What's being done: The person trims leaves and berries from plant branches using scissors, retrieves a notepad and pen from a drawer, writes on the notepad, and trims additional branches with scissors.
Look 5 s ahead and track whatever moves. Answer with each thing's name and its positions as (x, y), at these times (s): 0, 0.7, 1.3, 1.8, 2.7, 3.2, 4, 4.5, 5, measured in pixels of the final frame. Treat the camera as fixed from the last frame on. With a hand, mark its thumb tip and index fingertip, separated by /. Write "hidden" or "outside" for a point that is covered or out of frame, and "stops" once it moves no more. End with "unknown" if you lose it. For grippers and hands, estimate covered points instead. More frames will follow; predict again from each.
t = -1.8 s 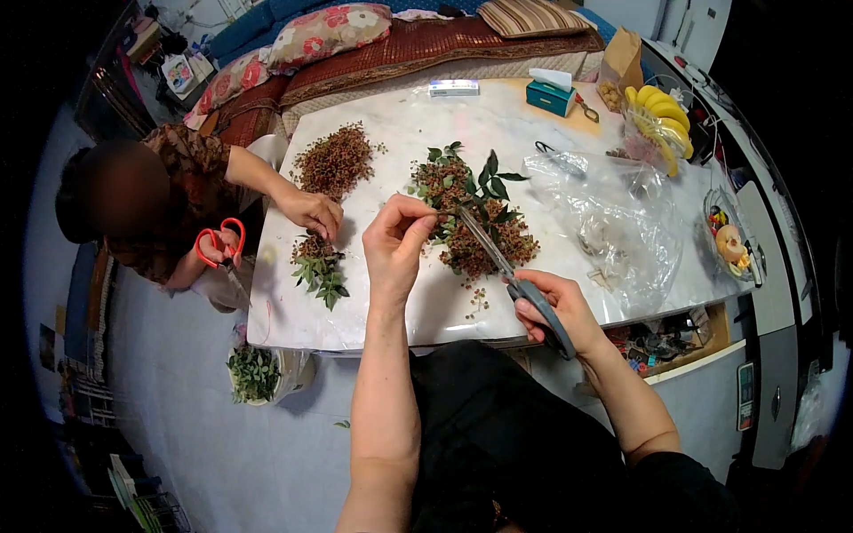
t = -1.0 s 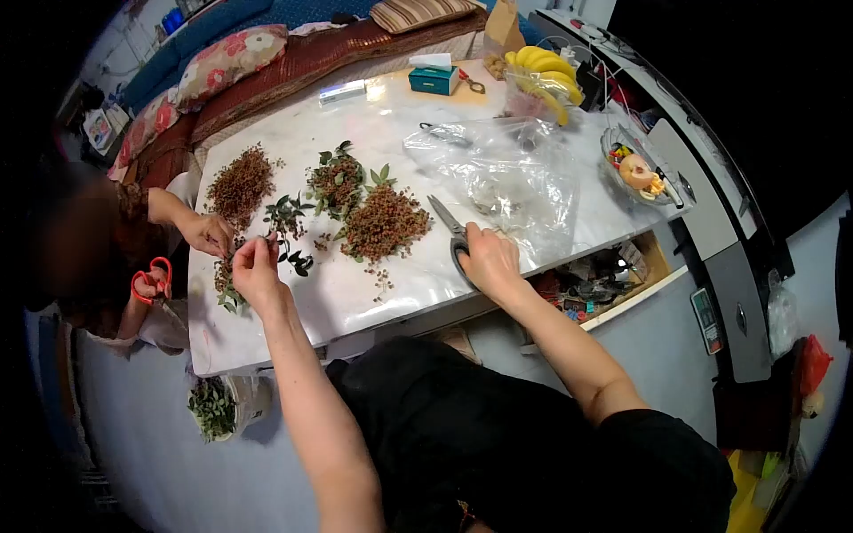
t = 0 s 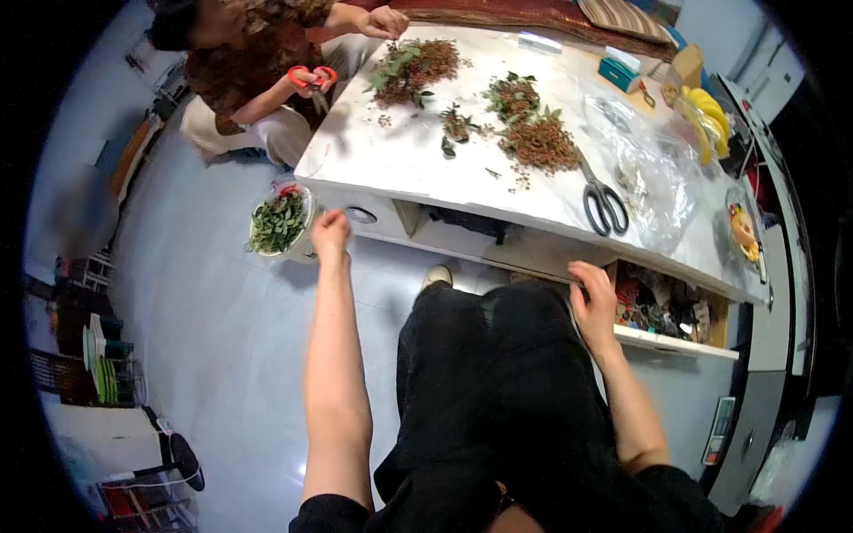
white cabinet door: (360, 216) (358, 217) (361, 220) (342, 238) (307, 239) stops
green pen: hidden hidden hidden hidden hidden hidden (372, 226) (599, 254) (668, 276)
left hand: (343, 213)/(340, 210) (363, 211)/(342, 209) (339, 214)/(363, 223) (338, 231)/(352, 238) (367, 250)/(367, 247) (400, 214)/(403, 212) (379, 232)/(376, 225) (591, 266)/(591, 260) (657, 276)/(657, 267)
right hand: (577, 286)/(575, 271) (569, 273)/(567, 262) (532, 253)/(527, 246) (537, 254)/(530, 244) (533, 242)/(525, 232) (546, 239)/(543, 227) (630, 273)/(629, 265) (682, 289)/(683, 290) (687, 296)/(685, 298)

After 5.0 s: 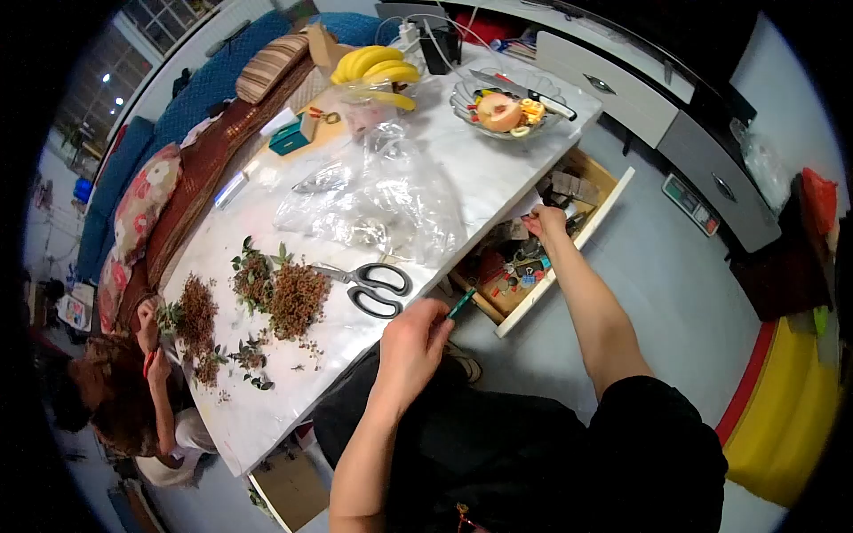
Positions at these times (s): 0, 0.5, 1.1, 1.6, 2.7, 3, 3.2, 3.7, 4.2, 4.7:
green pen: (460, 305) (461, 239) (410, 219) (468, 190) (462, 188) (463, 191) (463, 189) (343, 350) (315, 453) hidden
white notepad: (529, 208) (601, 213) (456, 211) (456, 212) stops
clear plastic bag: (380, 200) (375, 189) (357, 203) stops
left hand: (448, 323)/(441, 314) (454, 250)/(449, 240) (407, 235)/(403, 236) (443, 241)/(421, 218) (455, 264)/(434, 238) (455, 264)/(436, 232) (455, 265)/(436, 233) (333, 388)/(293, 365) (325, 464)/(324, 461) (303, 416)/(297, 413)
right hand: (533, 207)/(534, 210) (633, 232)/(630, 224) (504, 177)/(504, 157) (459, 193)/(455, 194) (454, 188)/(455, 190) (454, 192)/(456, 192) (457, 187)/(457, 190) (337, 360)/(331, 358) (334, 457)/(314, 450) (317, 422)/(301, 414)

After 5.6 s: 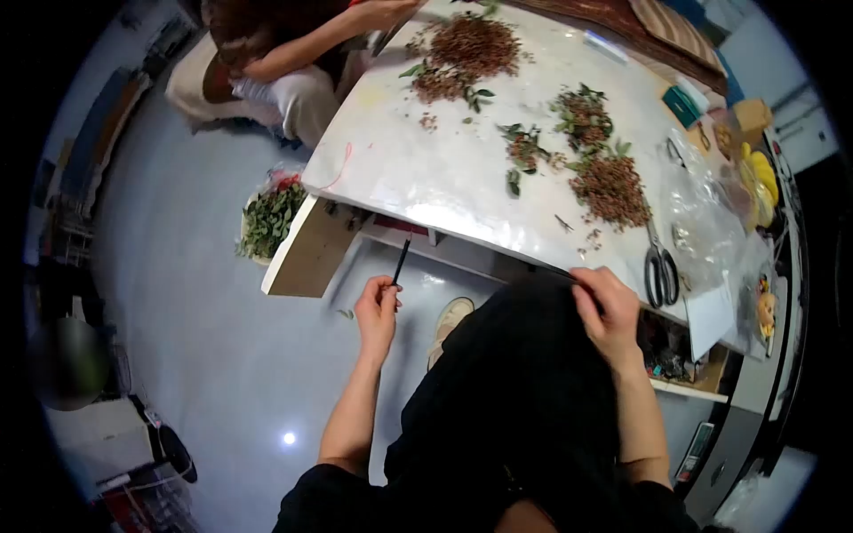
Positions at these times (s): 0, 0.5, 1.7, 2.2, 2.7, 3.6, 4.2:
black pen: (400, 265) hidden (726, 315) (726, 316) (725, 317) (727, 322) (728, 324)
left hand: (393, 288)/(394, 284) (669, 372)/(681, 352) (672, 336)/(693, 317) stops
right hand: (580, 289)/(577, 272) (695, 316)/(703, 310) (724, 304)/(722, 304) (724, 306)/(722, 306) (721, 307)/(719, 307) (726, 313)/(724, 313) (726, 315)/(725, 314)

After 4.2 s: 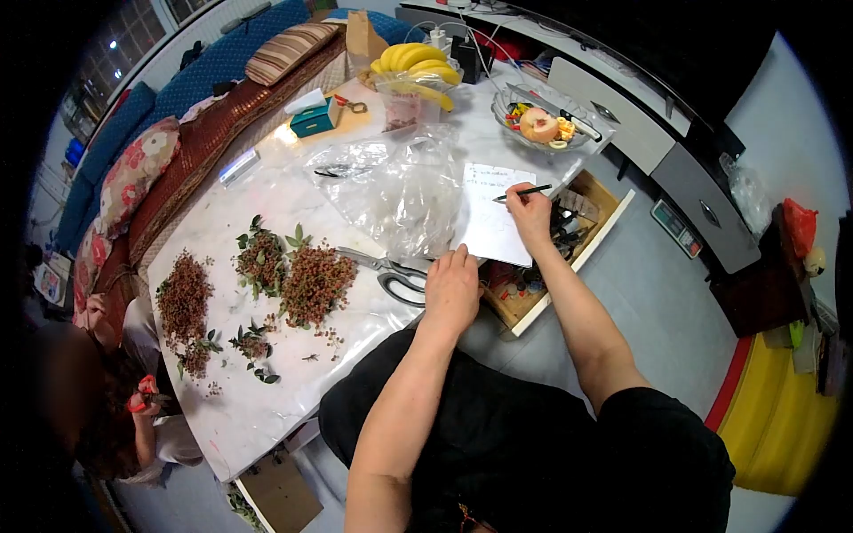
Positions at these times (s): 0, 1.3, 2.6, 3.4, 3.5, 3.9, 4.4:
gray-handled scissors: (381, 265) (381, 265) (406, 271) (379, 312) (371, 312) (342, 347) (328, 334)
leafy branch with berries: (253, 346) (253, 346) (253, 346) (236, 341) (225, 330) (245, 290) (251, 285)
black pen: (522, 193) (472, 178) hidden hidden hidden hidden hidden
left hand: (476, 290)/(471, 260) (454, 310)/(448, 274) (232, 367)/(229, 366) (221, 346)/(212, 341) (206, 339)/(201, 335) (225, 310)/(222, 308) (235, 300)/(234, 304)
right hand: (509, 193)/(510, 193) (474, 178)/(465, 164) (425, 286)/(405, 255) (388, 352)/(380, 329) (380, 359)/(368, 331) (339, 374)/(324, 353) (322, 353)/(312, 340)

